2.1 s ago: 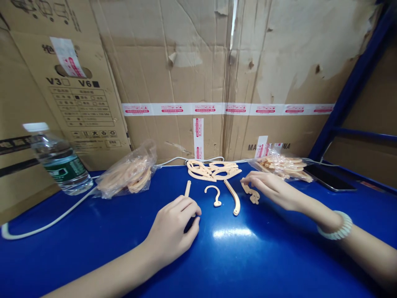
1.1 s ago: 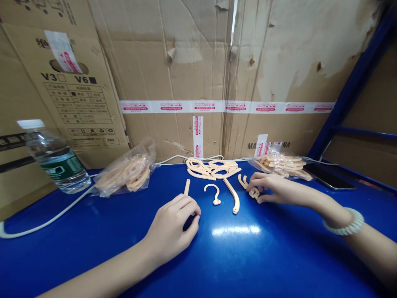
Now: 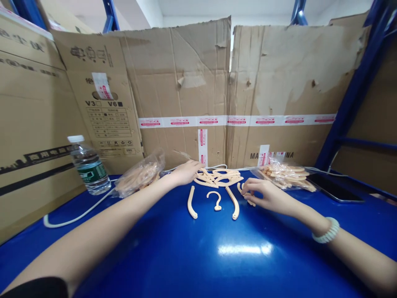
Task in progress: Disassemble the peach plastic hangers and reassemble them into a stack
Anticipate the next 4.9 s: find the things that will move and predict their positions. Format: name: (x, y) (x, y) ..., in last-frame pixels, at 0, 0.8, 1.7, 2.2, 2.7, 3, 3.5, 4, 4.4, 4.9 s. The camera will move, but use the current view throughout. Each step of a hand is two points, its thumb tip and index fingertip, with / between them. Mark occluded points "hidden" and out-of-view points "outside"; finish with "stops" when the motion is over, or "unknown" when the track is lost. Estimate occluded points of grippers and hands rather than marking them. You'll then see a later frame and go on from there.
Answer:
peach folding hanger: (206, 174) (218, 177) (213, 223) (197, 217) (208, 218) (209, 226) (203, 252) (202, 255) (203, 259) (202, 259)
short peach hanger extension: hidden hidden hidden hidden (250, 194) (250, 208) (250, 233) (250, 237) (254, 250) (259, 276)
left hand: (199, 174)/(206, 169) (211, 181)/(215, 174) (209, 219)/(215, 214) (190, 198)/(190, 197) (206, 224)/(210, 220) (207, 230)/(213, 231) (215, 237)/(219, 235) (216, 232)/(210, 251) (215, 234)/(207, 254) (215, 232)/(207, 253)
right hand: (245, 195)/(243, 197) (245, 180)/(244, 183) (225, 220)/(231, 231) (226, 215)/(226, 221) (229, 212)/(238, 208) (228, 221)/(239, 216) (226, 232)/(222, 232) (230, 235)/(219, 236) (229, 240)/(221, 241) (230, 246)/(220, 252)

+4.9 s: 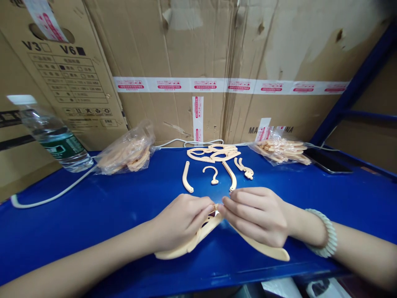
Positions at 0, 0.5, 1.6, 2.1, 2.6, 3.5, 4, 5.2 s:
peach folding hanger: (200, 234) (191, 220) (193, 210) (194, 203) (196, 201) (200, 196) (201, 190) (198, 191)
short peach hanger extension: (261, 247) (252, 155) (248, 165) stops
curved peach hanger arm: hidden hidden hidden hidden hidden (240, 173) (246, 173) (230, 174)
left hand: (213, 206)/(205, 226) (208, 181)/(213, 191) (201, 176)/(205, 181) (188, 171)/(200, 174) (200, 190)/(203, 172) (207, 187)/(205, 184) (207, 182)/(205, 196) (206, 182)/(203, 198)
right hand: (230, 219)/(219, 225) (249, 166)/(243, 156) (282, 162)/(275, 162) unknown

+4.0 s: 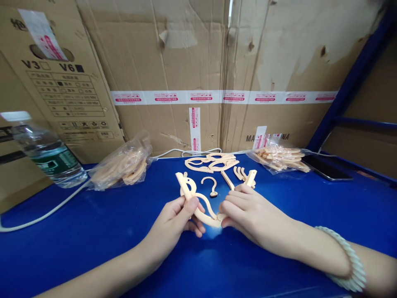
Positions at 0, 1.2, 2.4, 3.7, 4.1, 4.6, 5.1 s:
peach folding hanger: (200, 207) (196, 208) (196, 208) (197, 205) (197, 202) (198, 197) (198, 197)
curved peach hanger arm: (246, 187) (229, 187) stops
peach hanger hook: (206, 203) (206, 205) (207, 206) (205, 214) (206, 212) (209, 222) (201, 216)
left hand: (205, 198)/(204, 212) (204, 198)/(202, 214) (205, 198)/(203, 215) (203, 201)/(207, 196) (201, 201)/(205, 193) (201, 201)/(209, 194) (198, 199)/(209, 192)
right hand: (219, 218)/(228, 222) (230, 194)/(226, 202) (228, 212)/(223, 203) (221, 232)/(204, 214) (220, 235)/(206, 217) (225, 218)/(207, 193) (224, 196)/(225, 190)

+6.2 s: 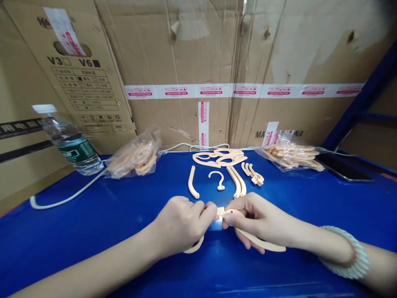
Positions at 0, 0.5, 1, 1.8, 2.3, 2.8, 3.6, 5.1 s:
peach folding hanger: (205, 225) (204, 225) (190, 214) (193, 203) (201, 202) (197, 184) (175, 180) (195, 174)
short peach hanger extension: (256, 238) (257, 243) (261, 185) (256, 172) (254, 172) (254, 172) (254, 172) (257, 175)
peach hanger hook: (196, 247) (197, 248) (195, 230) (209, 198) (210, 190) (232, 195) (233, 207) (218, 181)
left hand: (209, 212)/(207, 215) (215, 215)/(207, 217) (205, 191)/(209, 201) (193, 173)/(196, 175) (203, 180)/(201, 181) (216, 212)/(225, 205) (209, 207)/(208, 216) (199, 196)/(201, 193)
right hand: (221, 221)/(226, 233) (221, 225)/(233, 236) (248, 169)/(248, 183) (259, 171)/(250, 181) (224, 227)/(217, 219) (228, 220)/(224, 209) (222, 221)/(220, 213) (259, 190)/(244, 174)

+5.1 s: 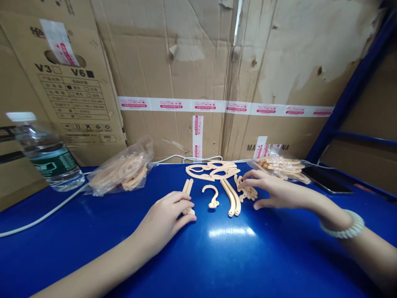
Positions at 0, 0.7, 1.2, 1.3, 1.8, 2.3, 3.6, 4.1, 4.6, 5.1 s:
peach folding hanger: (224, 170) (224, 170) (224, 170) (224, 170) (224, 170) (224, 170) (222, 163) (227, 213) (215, 210) (210, 211)
left hand: (192, 214)/(195, 210) (193, 213)/(196, 209) (194, 215)/(195, 206) (195, 215)/(196, 205) (192, 213)/(199, 210) (198, 221)/(205, 216) (203, 243)/(211, 245) (208, 223)/(208, 198) (200, 206)/(198, 210) (193, 199)/(190, 211)
right hand: (254, 206)/(238, 189) (253, 201)/(241, 194) (250, 198)/(238, 185) (245, 197)/(236, 188) (232, 213)/(229, 206) (237, 192)/(232, 188) (230, 160)/(230, 158) (230, 203)/(229, 201) (234, 202)/(238, 203) (241, 178)/(245, 181)

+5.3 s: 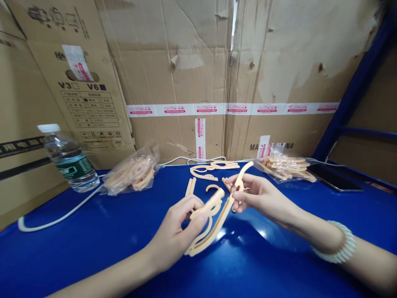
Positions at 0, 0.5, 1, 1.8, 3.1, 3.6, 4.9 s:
peach folding hanger: (210, 219) (201, 243) (199, 250) (200, 255) (191, 244) (195, 236) (210, 214)
short peach hanger extension: (243, 174) (243, 197) (247, 211) (269, 264) (242, 184) (251, 182) (256, 185)
left hand: (207, 211)/(201, 224) (220, 223)/(210, 226) (217, 222)/(218, 235) (215, 220)/(208, 243) (211, 210)/(213, 212) (208, 203)/(212, 204) (209, 198)/(208, 221)
right hand: (231, 196)/(229, 187) (223, 214)/(222, 214) (227, 215)/(218, 222) (230, 233)/(223, 238) (245, 193)/(243, 194) (245, 182)/(243, 185) (225, 220)/(229, 231)

